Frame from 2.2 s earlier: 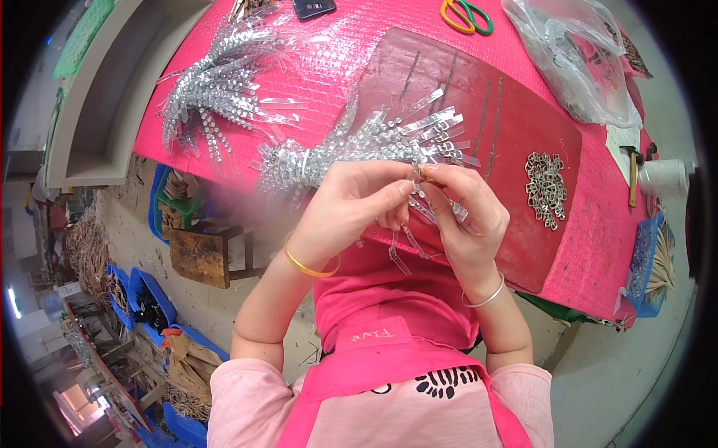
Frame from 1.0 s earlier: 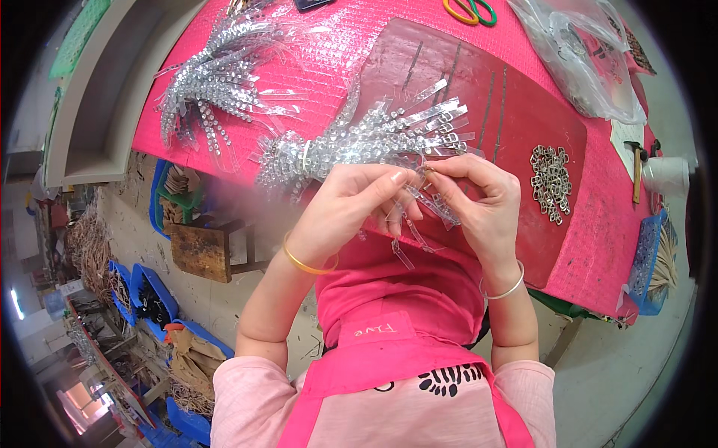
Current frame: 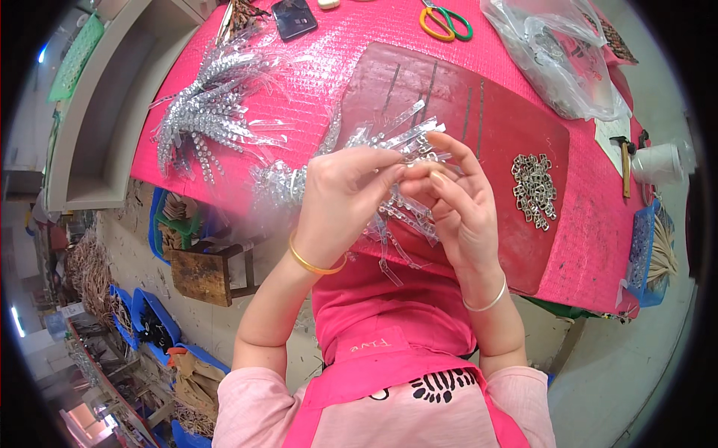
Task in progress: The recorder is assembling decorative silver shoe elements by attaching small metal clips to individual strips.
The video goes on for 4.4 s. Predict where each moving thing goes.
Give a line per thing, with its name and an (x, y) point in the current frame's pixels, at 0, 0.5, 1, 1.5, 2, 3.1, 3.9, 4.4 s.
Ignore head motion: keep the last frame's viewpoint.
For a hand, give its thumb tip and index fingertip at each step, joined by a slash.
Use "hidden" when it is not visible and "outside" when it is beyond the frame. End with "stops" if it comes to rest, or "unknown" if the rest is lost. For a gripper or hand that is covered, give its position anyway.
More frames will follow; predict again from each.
tied bundle of clear silver-studded straps: (320, 183) (325, 177) (336, 177) (332, 181) (331, 187) (366, 191) (343, 198) (334, 189)
small metal buckle: (407, 165) (414, 174) (414, 170) (438, 215) hidden hidden hidden hidden
small metal buckle: hidden hidden hidden hidden hidden (516, 174) (490, 176) (459, 154)
left hand: (397, 176)/(397, 164) (404, 177)/(403, 165) (402, 183)/(402, 176) (388, 229)/(380, 219) (385, 160)/(377, 151) (435, 141)/(439, 133) (447, 159)/(447, 157) (445, 155)/(447, 159)
right hand: (432, 168)/(422, 154) (428, 169)/(431, 175) (427, 163)/(417, 172) (431, 150)/(431, 145) (436, 201)/(435, 190) (521, 172)/(519, 168) (492, 178)/(491, 175) (467, 154)/(460, 147)

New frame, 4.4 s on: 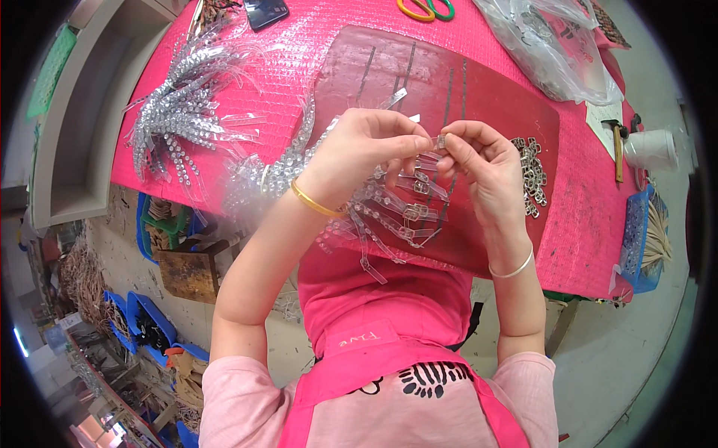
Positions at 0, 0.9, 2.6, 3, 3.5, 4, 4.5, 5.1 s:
tied bundle of clear silver-studded straps: (305, 185) (297, 185) (297, 176) (296, 175) (296, 177) (289, 183) (292, 183) (295, 179)
small metal buckle: (440, 141) (422, 158) (372, 181) (378, 182) (377, 190) (382, 159) (389, 156) (380, 164)
left hand: (424, 142)/(427, 146) (405, 162)/(406, 160) (360, 192)/(375, 188) (355, 189)/(374, 194) (356, 191)/(361, 188) (375, 166)/(374, 153) (378, 163)/(375, 152) (369, 176)/(368, 165)
right hand: (448, 141)/(441, 133) (434, 153)/(427, 144) (383, 183)/(378, 171) (390, 184)/(385, 173) (387, 195)/(387, 183) (407, 155)/(396, 154) (399, 154)/(408, 168) (386, 166)/(382, 176)

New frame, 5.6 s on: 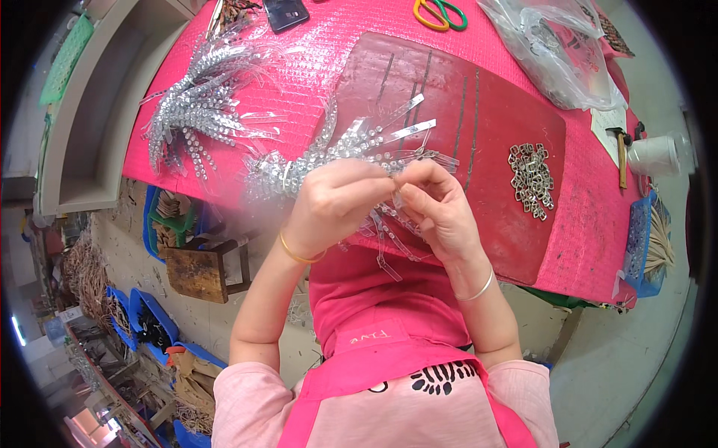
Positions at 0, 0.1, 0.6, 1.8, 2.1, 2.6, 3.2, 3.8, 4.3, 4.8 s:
tied bundle of clear silver-studded straps: (325, 168) (328, 167) (330, 171) (338, 177) (323, 176) stops
small metal buckle: (395, 179) (404, 201) (440, 187) hidden hidden hidden hidden hidden hidden hidden
small metal buckle: hidden hidden hidden (471, 127) (453, 127) (458, 134) (450, 139) (434, 156) (436, 166) (431, 162)
left hand: (384, 192)/(391, 184) (382, 208)/(389, 201) (382, 187)/(386, 171) (430, 130)/(435, 131) (436, 137)/(439, 136) (440, 142)/(443, 139) (440, 137)/(445, 138) (419, 161)/(420, 154) (426, 160)/(426, 158) (420, 164)/(418, 159)
right hand: (407, 186)/(406, 182) (416, 190)/(417, 186) (439, 137)/(443, 128) (480, 124)/(474, 115) (465, 122)/(458, 119) (472, 125)/(465, 118) (460, 133)/(451, 128) (446, 147)/(441, 143) (450, 158)/(443, 153) (441, 157)/(437, 153)

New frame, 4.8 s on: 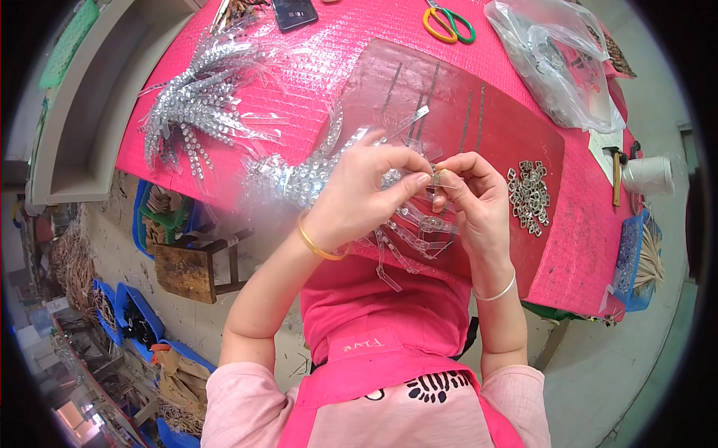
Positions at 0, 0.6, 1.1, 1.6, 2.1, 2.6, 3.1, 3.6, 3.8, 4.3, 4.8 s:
tied bundle of clear silver-studded straps: (323, 180) (328, 179) (321, 177) (318, 179) (317, 178) (316, 178) (316, 177) (318, 180) (309, 183) (312, 180) (317, 180)
small metal buckle: (435, 177) (422, 185) (396, 187) (386, 191) (379, 191) (380, 191) (387, 190) (387, 198) (396, 185) (395, 164) (402, 164)
left hand: (424, 179)/(422, 172) (417, 196)/(411, 193) (383, 207)/(396, 193) (387, 202)/(396, 198) (380, 202)/(390, 200) (375, 204)/(387, 196) (372, 200)/(389, 196) (381, 214)/(387, 202) (379, 199)/(386, 182) (390, 175)/(389, 162) (389, 172)/(389, 162)
right hand: (445, 173)/(441, 168) (428, 188)/(432, 177) (401, 194)/(406, 174) (403, 198)/(395, 183) (397, 201)/(387, 186) (393, 200)/(386, 185) (399, 189)/(399, 181) (397, 199)/(400, 190) (402, 187)/(404, 181) (424, 156)/(412, 144) (414, 162)/(414, 174)

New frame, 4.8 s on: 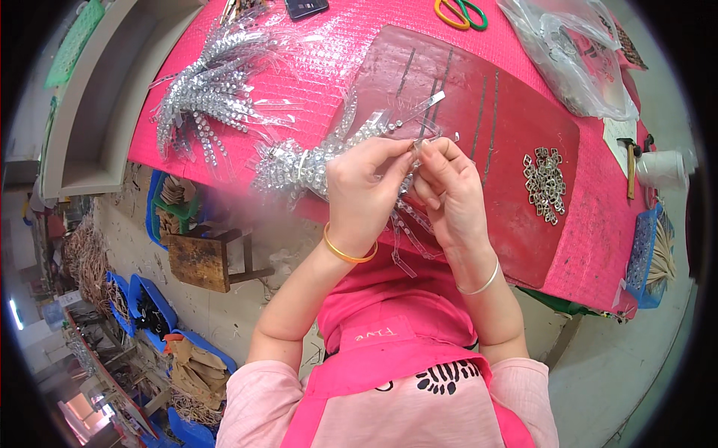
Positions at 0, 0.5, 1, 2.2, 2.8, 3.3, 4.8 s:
tied bundle of clear silver-studded straps: (331, 164) (333, 161) (344, 167) (360, 182) (352, 170) (350, 169) (337, 159)
small metal buckle: hidden hidden hidden (498, 187) (488, 146) (474, 151) (414, 171)
left hand: (404, 156)/(404, 145) (408, 165)/(409, 156) (412, 220)/(403, 209) (457, 138)/(457, 137) (466, 153)/(466, 152) (467, 151)/(467, 152) (402, 189)/(412, 178)
right hand: (429, 144)/(430, 157) (418, 157)/(421, 159) (448, 89)/(446, 79) (516, 181)/(518, 175) (498, 143)/(490, 132) (480, 148)/(472, 139) (425, 169)/(428, 156)

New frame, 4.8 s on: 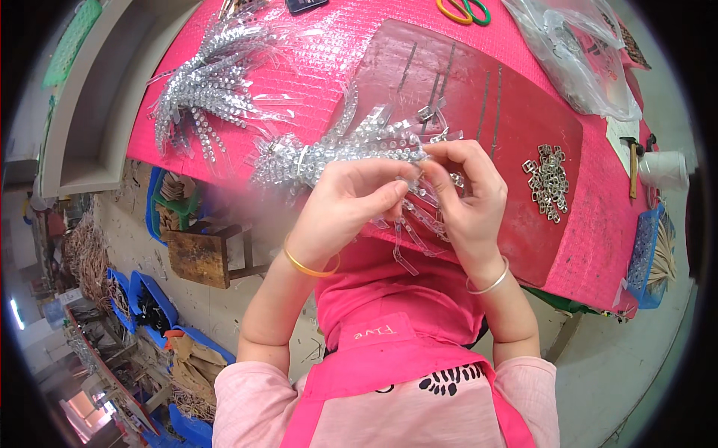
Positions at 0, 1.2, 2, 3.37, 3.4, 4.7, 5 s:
tied bundle of clear silver-studded straps: (339, 153) (337, 158) (329, 161) (356, 165) (357, 167) (368, 174) (355, 168)
small metal buckle: (418, 167) (415, 174) (436, 135) (462, 178) (461, 181) hidden hidden
left hand: (406, 186)/(416, 174) (401, 186)/(408, 186) (423, 147)/(425, 137) (359, 117)/(349, 108) (362, 113)/(355, 104) (481, 108)/(482, 108) (483, 112)/(482, 120)
right hand: (429, 166)/(433, 152) (426, 179)/(426, 169) (461, 135)/(452, 122) (469, 180)/(467, 179) (468, 181)/(465, 179) (512, 99)/(502, 87) (501, 106)/(494, 98)

